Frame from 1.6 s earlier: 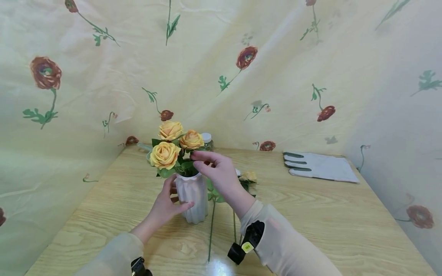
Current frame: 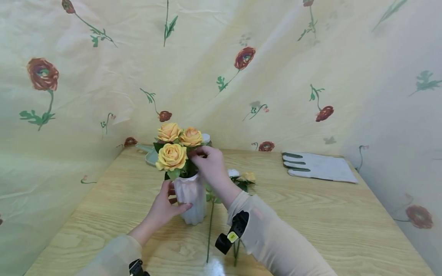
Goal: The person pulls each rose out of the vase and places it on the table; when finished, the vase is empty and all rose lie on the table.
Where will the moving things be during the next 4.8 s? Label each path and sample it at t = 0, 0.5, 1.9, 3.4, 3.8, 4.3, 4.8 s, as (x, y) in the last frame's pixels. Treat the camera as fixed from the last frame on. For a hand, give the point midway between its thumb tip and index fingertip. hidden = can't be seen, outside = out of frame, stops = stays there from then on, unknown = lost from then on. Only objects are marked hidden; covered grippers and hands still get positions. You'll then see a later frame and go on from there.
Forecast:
yellow rose: (191, 137) (205, 127) (234, 124) (292, 126) (304, 133) (300, 148) (284, 162)
right hand: (196, 155) (206, 145) (229, 133) (281, 132) (293, 138) (292, 153) (283, 171)

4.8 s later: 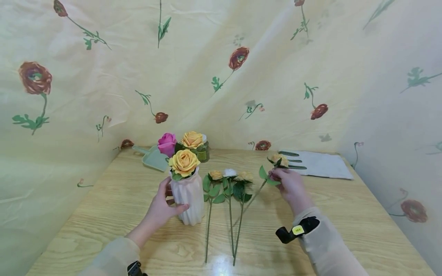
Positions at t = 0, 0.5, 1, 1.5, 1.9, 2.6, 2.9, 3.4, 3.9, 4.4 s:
yellow rose: (279, 160) (266, 175) (260, 179) (259, 178) (265, 180) stops
right hand: (279, 169) (272, 184) (266, 190) (265, 188) (265, 181) (237, 158) (225, 155) (207, 152) (201, 154) (204, 149)

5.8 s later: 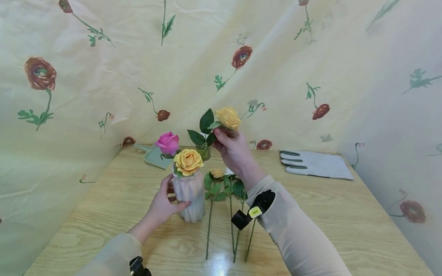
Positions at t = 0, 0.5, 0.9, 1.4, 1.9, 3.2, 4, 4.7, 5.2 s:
yellow rose: (228, 119) (242, 119) (267, 116) (297, 128) (308, 135) (307, 155) (295, 170) (281, 180) (280, 180)
right hand: (222, 127) (235, 126) (258, 123) (287, 128) (296, 136) (301, 161) (295, 180) (285, 192) (286, 191)

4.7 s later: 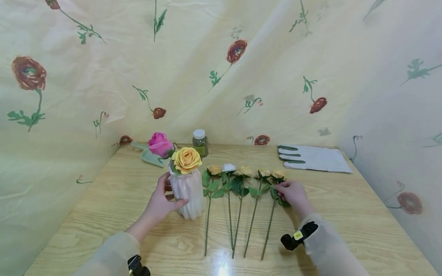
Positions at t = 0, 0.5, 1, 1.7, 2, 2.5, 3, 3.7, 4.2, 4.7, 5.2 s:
yellow rose: (187, 159) (187, 159) (187, 159) (187, 159) (187, 159) (187, 159) (182, 160) (177, 158) (177, 160) (168, 159) (166, 159)
right hand: (283, 187) (284, 186) (282, 177) (230, 159) (213, 162) (199, 168) (194, 167) (187, 169) (186, 166) (185, 167) (178, 171)

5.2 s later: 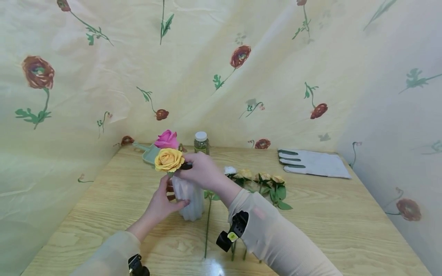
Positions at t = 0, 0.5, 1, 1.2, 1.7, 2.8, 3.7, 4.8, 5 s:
yellow rose: (169, 159) (177, 152) (192, 134) (194, 134) (203, 126) (252, 117) (278, 122) (301, 138) (297, 142)
right hand: (181, 171) (186, 160) (198, 148) (201, 147) (209, 146) (247, 129) (270, 128) (297, 146) (299, 152)

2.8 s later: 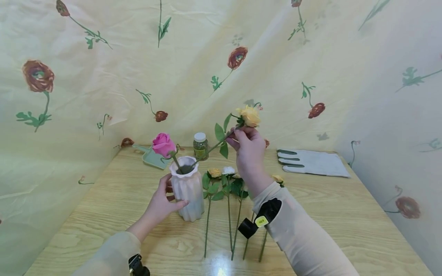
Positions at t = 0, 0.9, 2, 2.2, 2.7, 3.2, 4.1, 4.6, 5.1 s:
yellow rose: (249, 117) (274, 121) (297, 137) (293, 141) (300, 155) (300, 169) (297, 179) stops
right hand: (244, 129) (267, 128) (295, 146) (296, 152) (304, 166) (305, 178) (303, 189) (306, 186) (305, 174)

